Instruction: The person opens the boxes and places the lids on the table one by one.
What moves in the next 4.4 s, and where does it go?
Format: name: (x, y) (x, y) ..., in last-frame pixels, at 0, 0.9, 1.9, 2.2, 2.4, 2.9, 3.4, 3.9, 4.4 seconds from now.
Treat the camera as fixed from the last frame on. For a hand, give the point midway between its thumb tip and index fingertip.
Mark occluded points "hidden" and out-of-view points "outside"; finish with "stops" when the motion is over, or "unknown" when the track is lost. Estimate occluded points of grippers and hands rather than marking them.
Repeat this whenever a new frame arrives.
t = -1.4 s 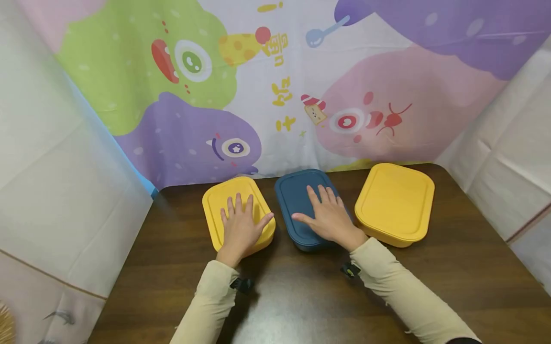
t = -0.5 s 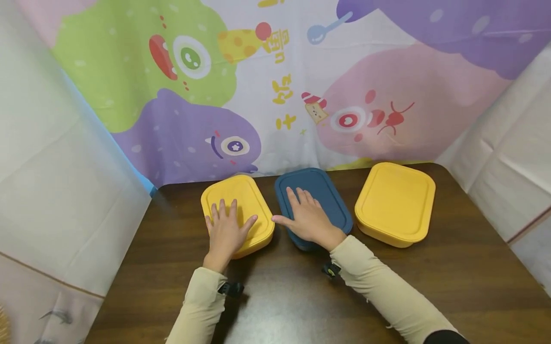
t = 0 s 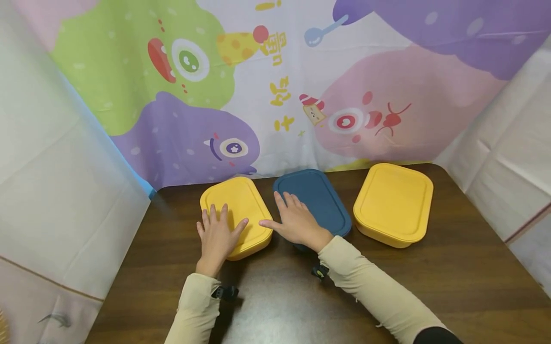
left hand: (236, 210) (223, 215) (212, 222) (210, 222) (210, 223) (210, 223) (210, 223) (209, 223) (203, 219)
right hand: (267, 205) (254, 212) (254, 218) (257, 216) (258, 215) (260, 215) (263, 216) (263, 219) (255, 222)

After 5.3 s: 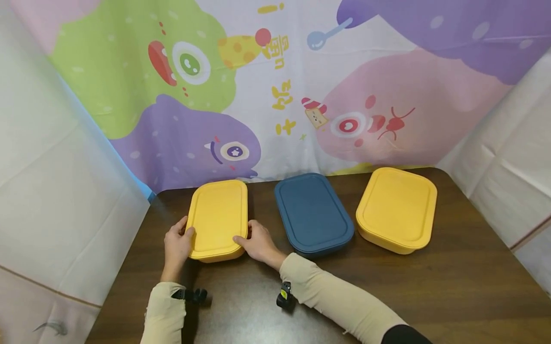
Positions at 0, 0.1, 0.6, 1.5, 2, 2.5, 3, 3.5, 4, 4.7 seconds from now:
left hand: (191, 219) (191, 219) (190, 219) (190, 219) (189, 220) (190, 219) (189, 220) (195, 221) (217, 230) (226, 247)

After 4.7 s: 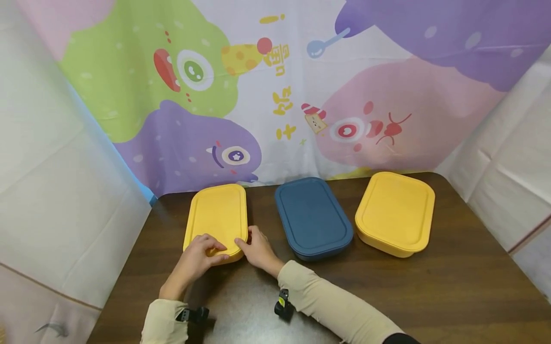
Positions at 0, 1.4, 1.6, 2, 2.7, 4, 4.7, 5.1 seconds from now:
yellow plastic lid: (217, 222) (217, 220) (217, 221) (217, 220) (217, 219) (210, 211) (203, 205) (196, 198)
left hand: (227, 250) (229, 251) (229, 251) (229, 251) (228, 251) (215, 236) (196, 229) (183, 224)

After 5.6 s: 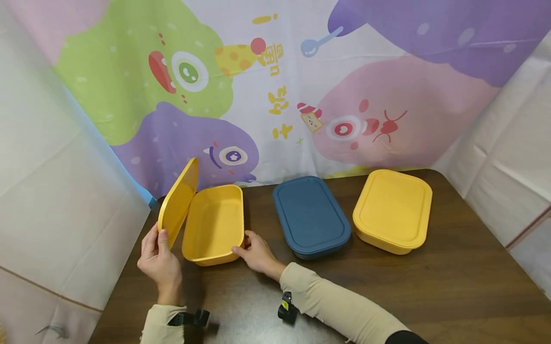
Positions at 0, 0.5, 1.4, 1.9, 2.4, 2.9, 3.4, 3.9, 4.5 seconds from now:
yellow plastic lid: (179, 204) (169, 206) (159, 218) (158, 221) (159, 225) (161, 225) (163, 227) (164, 230) (166, 232)
left hand: (166, 222) (151, 222) (135, 233) (138, 237) (141, 245) (144, 250) (143, 254) (147, 259) (148, 264)

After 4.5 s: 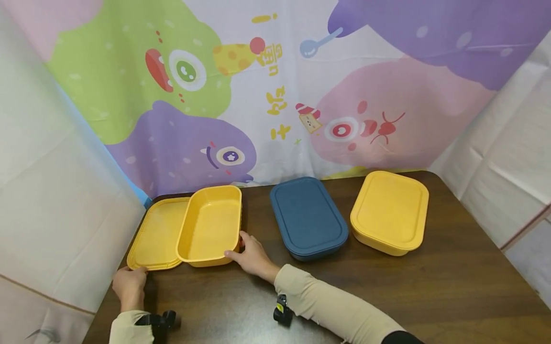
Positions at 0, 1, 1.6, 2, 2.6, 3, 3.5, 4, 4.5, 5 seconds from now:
left hand: (143, 266) (136, 257) (152, 232) (172, 223) (204, 214) (222, 211) (242, 210) (257, 212) (270, 217) (276, 221)
right hand: (231, 239) (234, 235) (237, 226) (239, 221) (254, 210) (263, 208) (275, 205) (289, 202) (303, 203) (316, 203)

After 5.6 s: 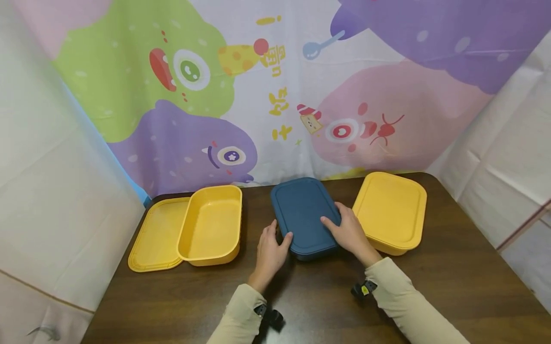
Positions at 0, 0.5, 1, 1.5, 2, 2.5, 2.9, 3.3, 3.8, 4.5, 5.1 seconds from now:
blue lidded box: (308, 218) (307, 217) (310, 216) (310, 216) (313, 216) (319, 215) (326, 215) stops
yellow lidded box: (389, 212) (389, 212) (393, 211) (393, 211) (395, 211) (401, 211) (404, 210) stops
left hand: (280, 223) (281, 223) (281, 221) (284, 226) (285, 224) (290, 222) (297, 222) (298, 221) (299, 222) (298, 222) (304, 220)
right hand: (325, 208) (325, 211) (332, 216) (330, 220) (333, 221) (340, 221) (347, 222) stops

